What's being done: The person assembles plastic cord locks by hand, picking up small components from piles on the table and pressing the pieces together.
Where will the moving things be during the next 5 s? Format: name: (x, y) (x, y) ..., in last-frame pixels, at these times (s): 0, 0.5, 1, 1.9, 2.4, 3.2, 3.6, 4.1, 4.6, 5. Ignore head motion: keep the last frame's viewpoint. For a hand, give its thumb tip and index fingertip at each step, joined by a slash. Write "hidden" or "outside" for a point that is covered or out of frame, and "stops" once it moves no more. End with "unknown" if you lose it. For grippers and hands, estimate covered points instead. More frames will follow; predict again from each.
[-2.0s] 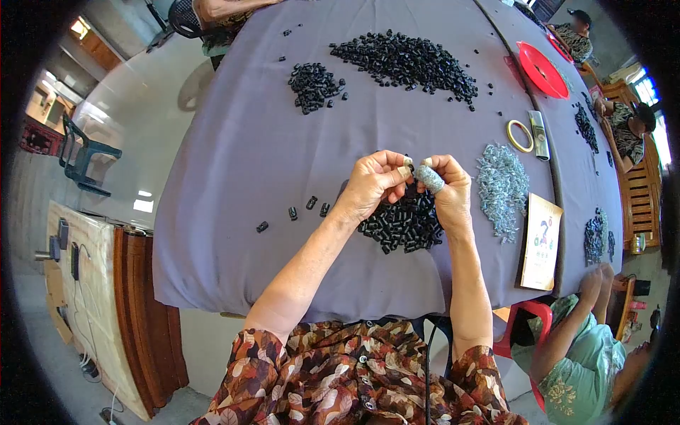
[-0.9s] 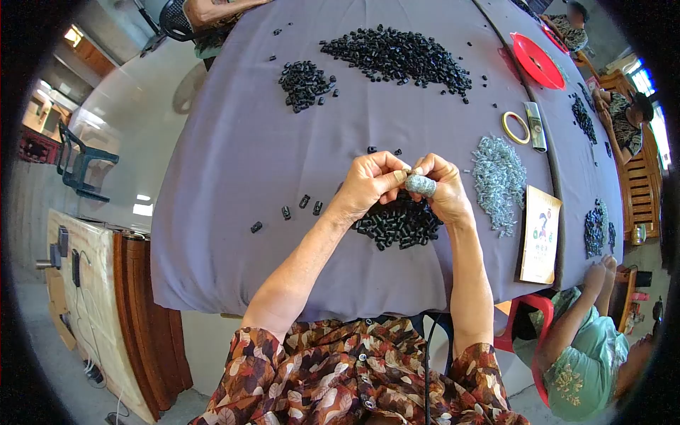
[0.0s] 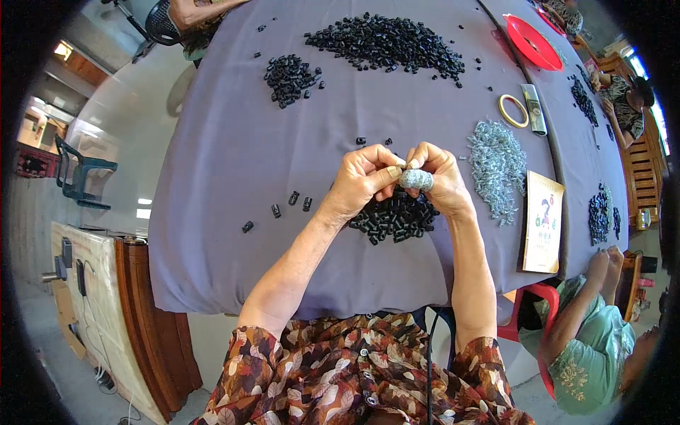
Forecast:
black plastic cord lock: (404, 168) hidden hidden hidden (392, 157) (390, 169) (390, 168) (382, 174) (374, 180) hidden
left hand: (401, 169)/(400, 169) (395, 167)/(399, 166) (397, 162)/(398, 164) (390, 159)/(394, 159) (389, 158)/(391, 148) (385, 164)/(387, 154) (383, 152)/(390, 157) (389, 156)/(390, 157) (370, 186)/(368, 172) (250, 233)/(246, 228)
right hand: (403, 171)/(413, 168) (397, 169)/(411, 169) (400, 165)/(412, 168) (394, 160)/(404, 166) (390, 167)/(401, 161) (381, 181)/(380, 164) (382, 177)/(386, 162) (385, 173)/(388, 161) (378, 204)/(377, 179) (414, 261)/(416, 254)

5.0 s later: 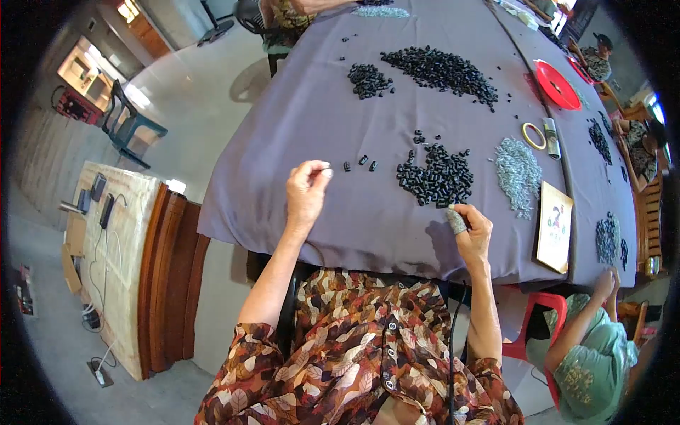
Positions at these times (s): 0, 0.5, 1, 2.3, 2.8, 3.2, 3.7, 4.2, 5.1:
left hand: (328, 171)/(325, 167) (330, 175)/(327, 172) (378, 175)/(370, 154) (357, 176)/(358, 158) (355, 171)/(355, 166) (350, 172)/(355, 167) (352, 171)/(354, 166) (351, 172)/(355, 167) (437, 209)/(440, 203)
right hand: (453, 216)/(455, 209) (471, 221)/(473, 218) (471, 224)/(472, 219) (468, 223)/(470, 218) (469, 223)/(470, 217) (467, 223)/(468, 218) (471, 213)/(471, 208) (493, 159)/(490, 155) (467, 220)/(469, 216)

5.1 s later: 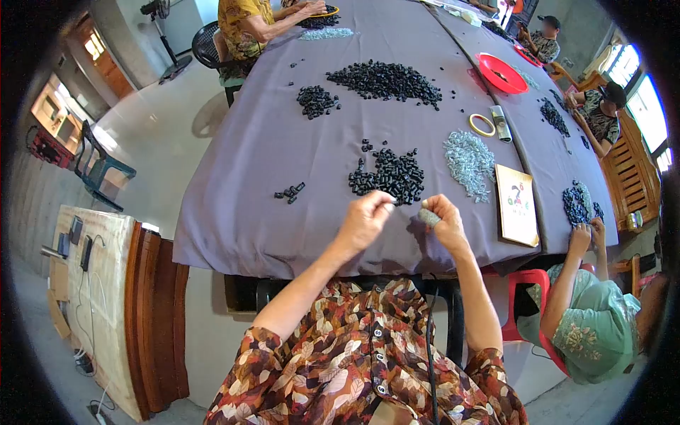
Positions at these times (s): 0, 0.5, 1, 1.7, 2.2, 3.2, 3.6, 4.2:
left hand: (389, 206)/(391, 200) (418, 219)/(419, 220) (417, 214)/(415, 216) (417, 215)/(415, 220) (416, 211)/(413, 218) (414, 210)/(412, 220) (408, 205)/(410, 215) (391, 190)/(392, 196)
right hand: (421, 211)/(423, 207) (424, 215)/(426, 209) (423, 215)/(420, 213) (423, 217)/(424, 210) (424, 216)/(426, 210) (443, 183)/(444, 174) (417, 215)/(415, 209) (428, 209)/(428, 209)

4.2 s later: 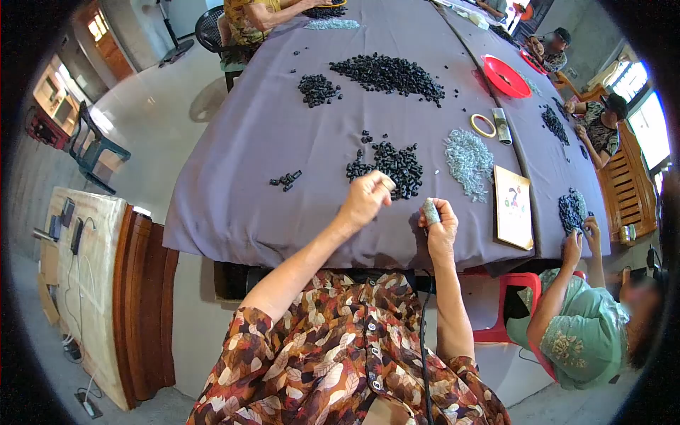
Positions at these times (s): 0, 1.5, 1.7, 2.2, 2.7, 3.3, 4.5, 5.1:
black plastic cord lock: hidden (368, 184) (369, 200) (371, 200) (374, 200) (373, 206) (365, 201) (379, 204)
left hand: (390, 183)/(392, 189) (368, 185)/(363, 184) (372, 202)/(368, 199) (358, 190)/(359, 190) (367, 198)/(374, 195) (368, 202)/(372, 204) (361, 203)/(366, 203) (374, 199)/(378, 203)
right hand: (427, 204)/(426, 204) (417, 210)/(415, 205) (417, 210)/(414, 204) (417, 211)/(415, 205) (384, 215)/(384, 206) (377, 213)/(380, 210) (388, 128)/(392, 125) (390, 216)/(391, 215)

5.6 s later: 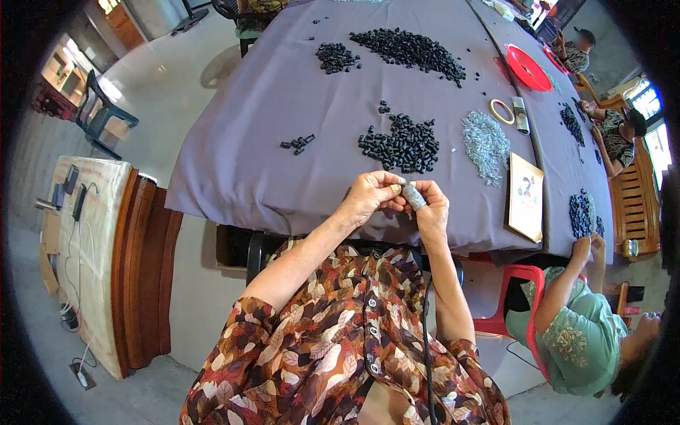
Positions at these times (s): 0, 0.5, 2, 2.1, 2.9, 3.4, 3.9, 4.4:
left hand: (399, 185)/(404, 182) (401, 187)/(402, 186) (397, 192)/(398, 192) (397, 194)/(399, 194) (398, 198)/(400, 198) (395, 202)/(398, 200) (389, 205)/(399, 205) (398, 195)/(403, 192)
right hand: (408, 190)/(409, 189) (413, 187)/(413, 188) (403, 197)/(407, 201) (405, 197)/(409, 201) (403, 197)/(409, 204) (400, 200)/(410, 206) (400, 202)/(410, 208) (394, 200)/(406, 205)

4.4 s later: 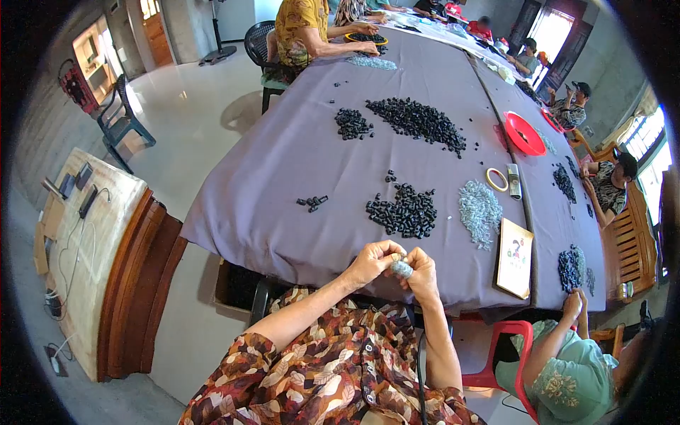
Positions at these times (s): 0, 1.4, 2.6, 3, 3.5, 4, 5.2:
black plastic cord lock: hidden (397, 256) (333, 217) (333, 217) (333, 217) (333, 217) hidden
left hand: (399, 257)/(403, 254) (397, 250)/(398, 247) (388, 236)/(389, 233) (416, 253)/(420, 253) (411, 240)/(409, 247) (386, 191)/(378, 193) (373, 201)/(375, 197)
right hand: (395, 260)/(405, 265) (412, 255)/(414, 243) (442, 232)/(446, 227) (421, 252)/(422, 247) (413, 252)/(414, 246) (435, 245)/(435, 247) (429, 252)/(429, 247)

